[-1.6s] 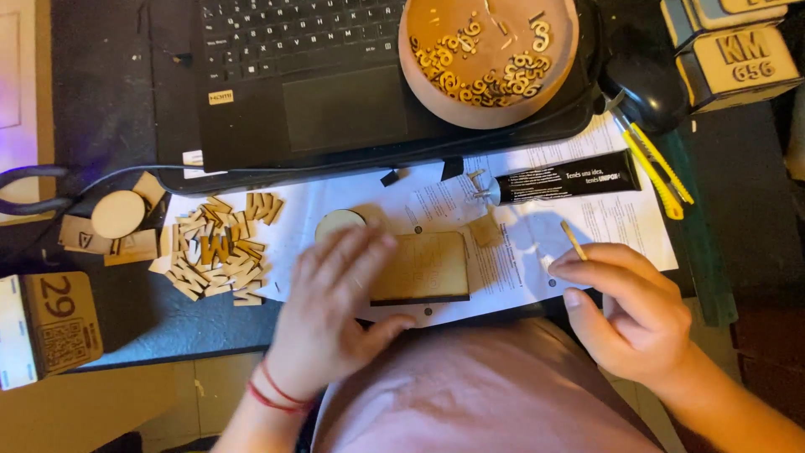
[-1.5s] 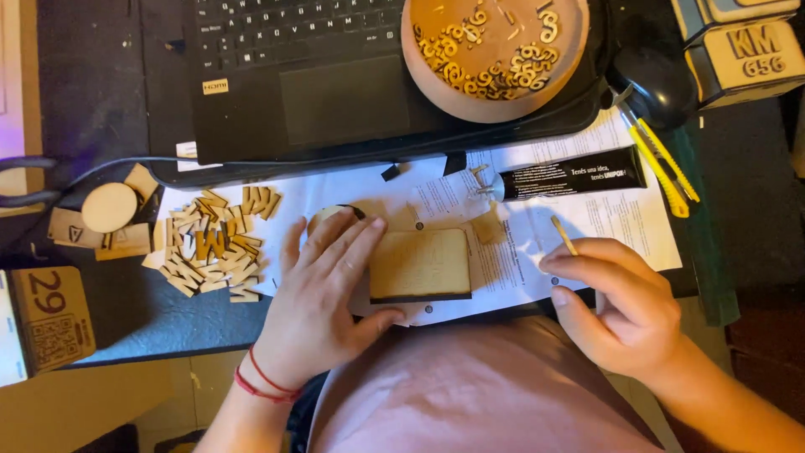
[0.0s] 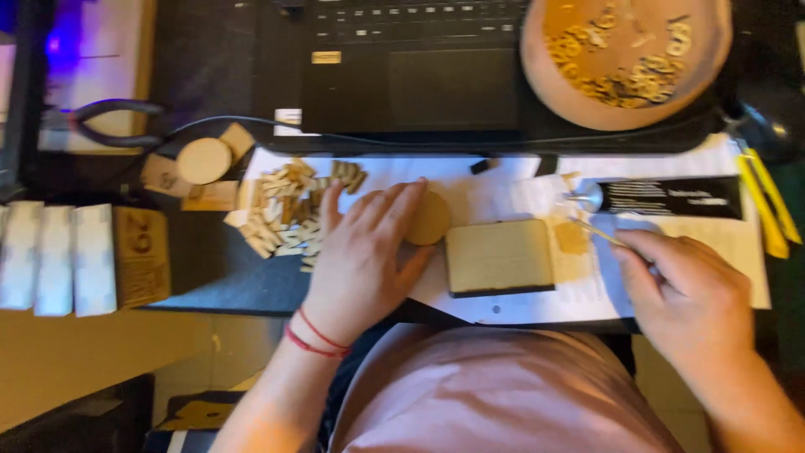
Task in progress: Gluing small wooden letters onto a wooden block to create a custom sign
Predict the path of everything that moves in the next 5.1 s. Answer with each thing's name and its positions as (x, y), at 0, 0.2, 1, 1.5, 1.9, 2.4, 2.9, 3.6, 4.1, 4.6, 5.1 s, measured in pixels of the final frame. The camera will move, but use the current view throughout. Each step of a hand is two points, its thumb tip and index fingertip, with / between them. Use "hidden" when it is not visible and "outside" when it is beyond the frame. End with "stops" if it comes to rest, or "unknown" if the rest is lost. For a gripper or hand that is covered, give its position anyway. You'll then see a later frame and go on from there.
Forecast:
rectangular wooden block: (499, 257) (499, 257) (493, 264) (492, 278) (489, 279) (489, 282) (493, 262) (479, 239) stops
thick round wooden disc: (425, 218) (417, 201) (388, 212) (476, 234) (495, 245) hidden hidden hidden hidden hidden hidden
thin wooden glue stick: (604, 235) (622, 255) hidden hidden (580, 280) hidden hidden (646, 256) (600, 240) (586, 231) (575, 221)
left hand: (430, 248)/(423, 184) (427, 225)/(416, 169) (402, 245)/(381, 187) (476, 257)/(493, 209) (485, 259)/(510, 225) (498, 263)/(537, 238) (428, 278)/(502, 235) (470, 281)/(478, 189) (478, 283)/(472, 195) (471, 277)/(459, 195) (466, 275)/(457, 194)
right hand: (623, 251)/(620, 236) (645, 279)/(631, 250) (520, 255)/(575, 265) (531, 266)/(587, 286) (528, 266)/(579, 288) (532, 266)/(583, 291) (535, 246)/(581, 274) (647, 273)/(663, 286) (613, 261)/(605, 238) (598, 250)/(593, 226) (590, 243)/(583, 222)

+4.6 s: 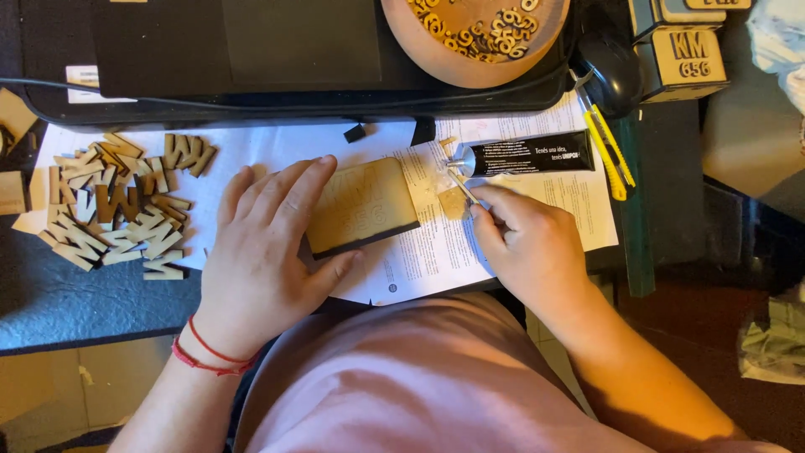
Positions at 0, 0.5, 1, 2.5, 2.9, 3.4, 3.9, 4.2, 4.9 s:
thin wooden glue stick: (468, 193) (457, 184) (459, 172) (502, 180) (491, 207) (462, 236) (434, 254) (446, 257) (369, 329)
small wooden letter K: hidden hidden hidden hidden hidden hidden (196, 160) (240, 196) (348, 345)
left hand: (357, 255)/(330, 164) (351, 254)/(326, 163) (349, 261)/(318, 167) (92, 288)/(83, 298) (138, 280)/(131, 240) (202, 174)/(196, 175) (214, 173)/(181, 150) (218, 204)/(223, 189) (348, 370)/(325, 335)
right hand: (479, 211)/(473, 187) (472, 204)/(464, 184) (479, 200)/(467, 187) (512, 214)/(494, 218) (501, 243)/(482, 238) (474, 261)/(458, 262) (448, 279)/(435, 285) (463, 282)/(446, 288) (384, 348)/(360, 349)

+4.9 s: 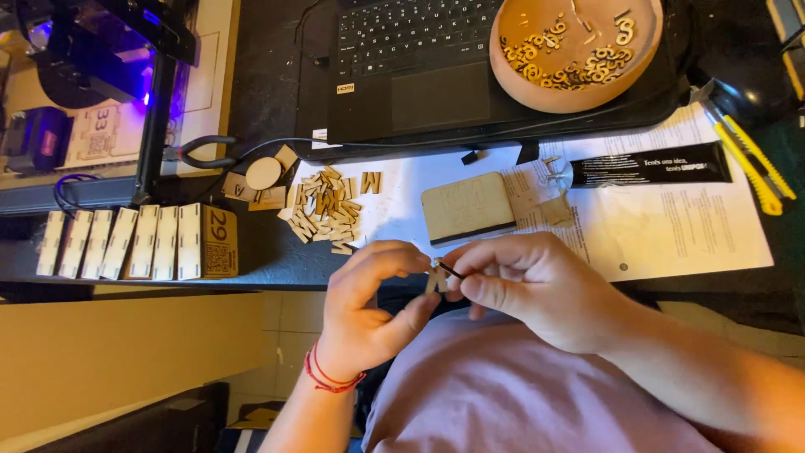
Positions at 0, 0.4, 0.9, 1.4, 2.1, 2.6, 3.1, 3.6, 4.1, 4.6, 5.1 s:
thin wooden glue stick: (452, 272) (454, 271) (439, 274) (440, 278) (441, 276) (439, 293) (448, 278) (451, 294) (449, 269) (452, 284) (444, 285)
small wooden letter K: (435, 277) (426, 276) (414, 279) (414, 282) (414, 288) (413, 289) (419, 286) (422, 283) stops
left hand: (434, 293)/(421, 267) (428, 305)/(412, 262) (416, 306)/(401, 261) (417, 311)/(403, 265) (412, 314)/(405, 269) (413, 316)/(406, 270) (418, 314)/(408, 268) (421, 311)/(412, 266) stops
right hand: (460, 285)/(445, 287) (466, 280)/(451, 272) (465, 280)/(453, 265) (476, 274)/(462, 268) (474, 272)/(458, 265) (465, 286)/(445, 282) (478, 273)/(461, 263) (484, 287)/(472, 279) (482, 267)/(468, 262) (483, 276)/(468, 272) (479, 289)/(462, 273)

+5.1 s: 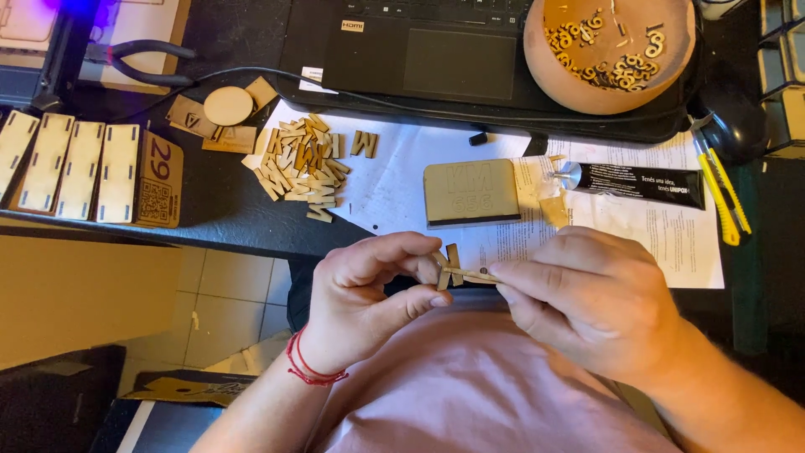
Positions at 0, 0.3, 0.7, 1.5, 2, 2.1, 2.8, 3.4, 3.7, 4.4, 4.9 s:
thin wooden glue stick: (469, 273) (465, 286) (473, 286) (475, 296) (486, 269) (487, 267) (488, 296) (479, 309) (492, 302) (480, 287) (491, 278)
small wooden letter K: (449, 267) (448, 263) (447, 266) (445, 271) (449, 282) (442, 281) (443, 285) (448, 290) (451, 294) (450, 304) (446, 301)
left hand: (443, 300)/(435, 245) (444, 295)/(432, 244) (440, 294)/(431, 243) (437, 299)/(428, 247) (436, 308)/(438, 252) (432, 305)/(436, 247) (433, 312)/(434, 257) (438, 315)/(437, 261) (441, 318)/(438, 264) (439, 321)/(443, 277) (434, 321)/(440, 268)
right hand: (508, 283)/(495, 263) (502, 293)/(494, 278) (505, 294)/(502, 279) (506, 302)/(500, 288) (515, 271)/(509, 258) (520, 268)/(516, 258) (516, 307)/(509, 294) (511, 317)/(507, 301) (524, 311)/(517, 295) (513, 278)/(523, 279) (526, 269)/(538, 283)

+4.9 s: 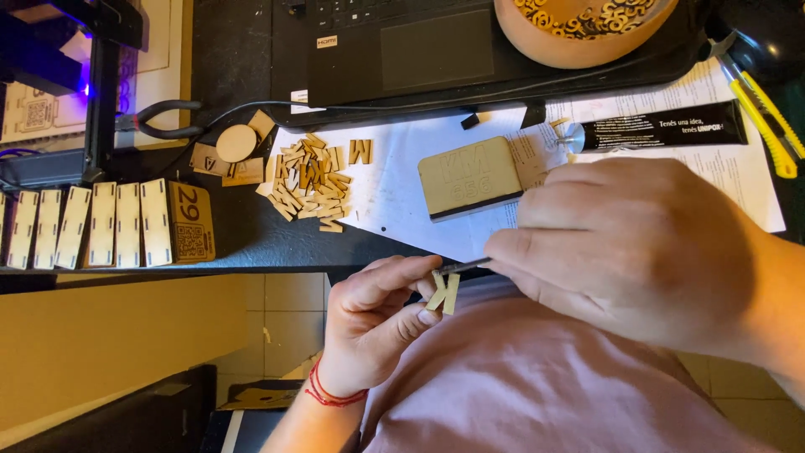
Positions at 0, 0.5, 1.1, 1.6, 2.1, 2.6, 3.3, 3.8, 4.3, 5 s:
thin wooden glue stick: (464, 266) (479, 282) (496, 272) (543, 221) (558, 202) (560, 203) (468, 194) (459, 185) (459, 187) (477, 197)
small wooden letter K: (444, 292) (455, 298) (458, 298) (442, 271) (446, 168) (458, 157) (452, 155) (446, 144) stops
left hand: (435, 313)/(433, 260) (450, 319)/(449, 266) (454, 318)/(450, 269) (444, 292)/(431, 247) (441, 190)/(444, 158) (461, 173)/(457, 112) (457, 167)/(452, 136) (448, 158)/(439, 141) (446, 157)/(437, 139) (442, 152)/(437, 138)
right hand: (495, 251)/(516, 263) (525, 278)/(515, 271) (539, 273)/(537, 263) (587, 220)/(581, 201) (580, 207)/(576, 204) (582, 207)/(573, 203) (486, 187)/(488, 191) (477, 169)/(481, 180) (475, 171)/(482, 181) (496, 180)/(501, 190)

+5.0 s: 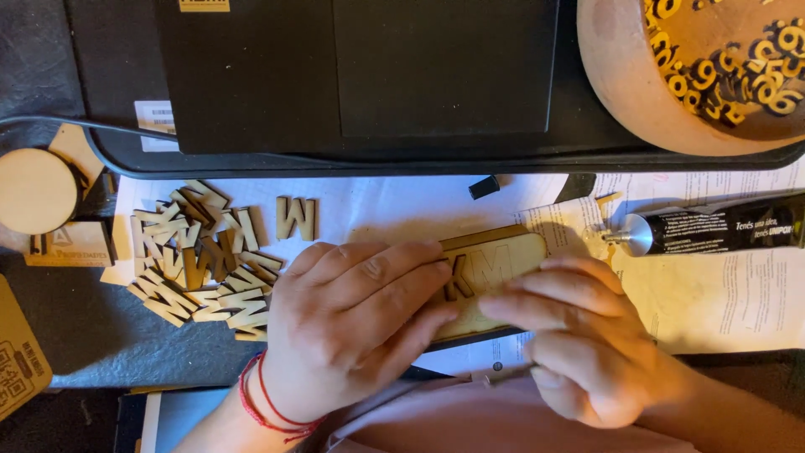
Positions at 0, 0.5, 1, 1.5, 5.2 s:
rectangular wooden block: (482, 283) (487, 281) (478, 282) (482, 285) (496, 347)
thin wooden glue stick: (506, 374) (499, 370) (493, 367) (486, 364) hidden
small wooden letter K: (457, 278) (465, 272) (469, 277) (470, 274) (475, 325)
left hand: (457, 306)/(446, 269) (462, 295)/(459, 260) (462, 283)/(458, 264) (470, 283)/(460, 268) unknown
right hand: (549, 377)/(537, 351) (526, 361)/(528, 354) (518, 365)/(496, 342) (521, 361)/(511, 346) (613, 437)/(583, 384)

